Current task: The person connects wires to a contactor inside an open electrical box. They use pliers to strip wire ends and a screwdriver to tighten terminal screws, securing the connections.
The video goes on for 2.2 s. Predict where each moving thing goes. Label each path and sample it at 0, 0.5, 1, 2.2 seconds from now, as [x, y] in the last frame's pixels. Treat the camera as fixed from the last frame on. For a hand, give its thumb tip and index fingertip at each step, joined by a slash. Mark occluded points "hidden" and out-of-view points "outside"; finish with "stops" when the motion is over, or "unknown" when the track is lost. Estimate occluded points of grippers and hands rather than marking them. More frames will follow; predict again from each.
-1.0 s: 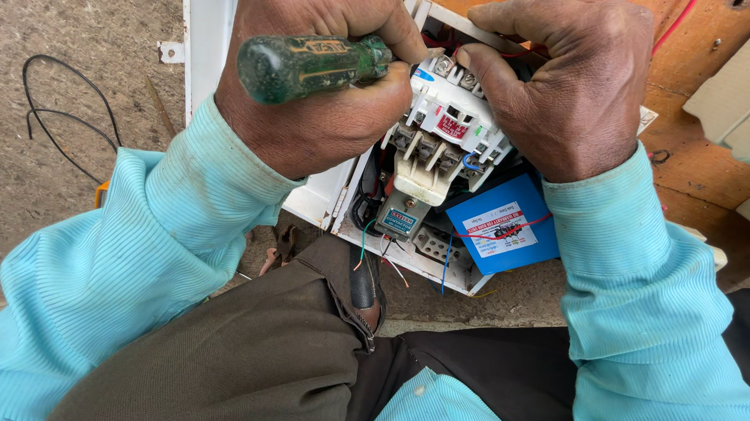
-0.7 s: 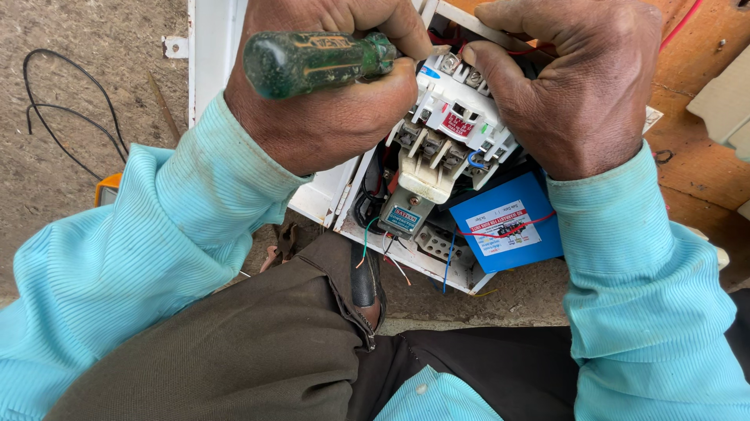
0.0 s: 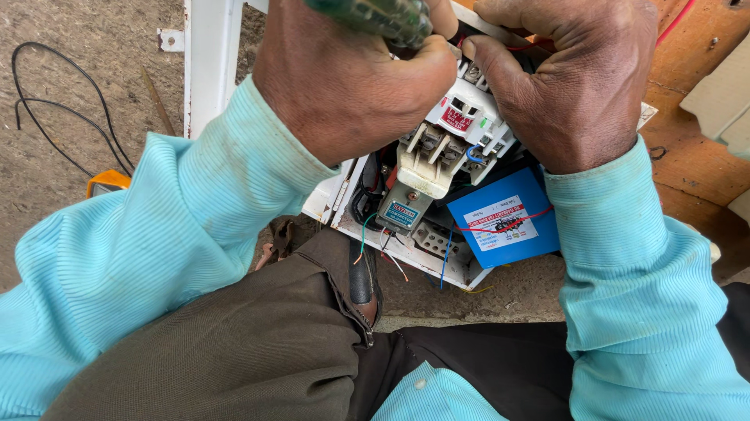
green-handled screwdriver: [384, 16] [373, 21] [357, 31] [372, 41]
red wire: [524, 47] [516, 53] [482, 66] [513, 71]
left hand: [423, 47]/[435, 42] [422, 47]/[424, 43] [402, 49]/[409, 52] [405, 55]/[406, 54]
right hand: [490, 46]/[487, 22] [494, 69]/[492, 40] [510, 81]/[518, 58] [520, 90]/[522, 56]

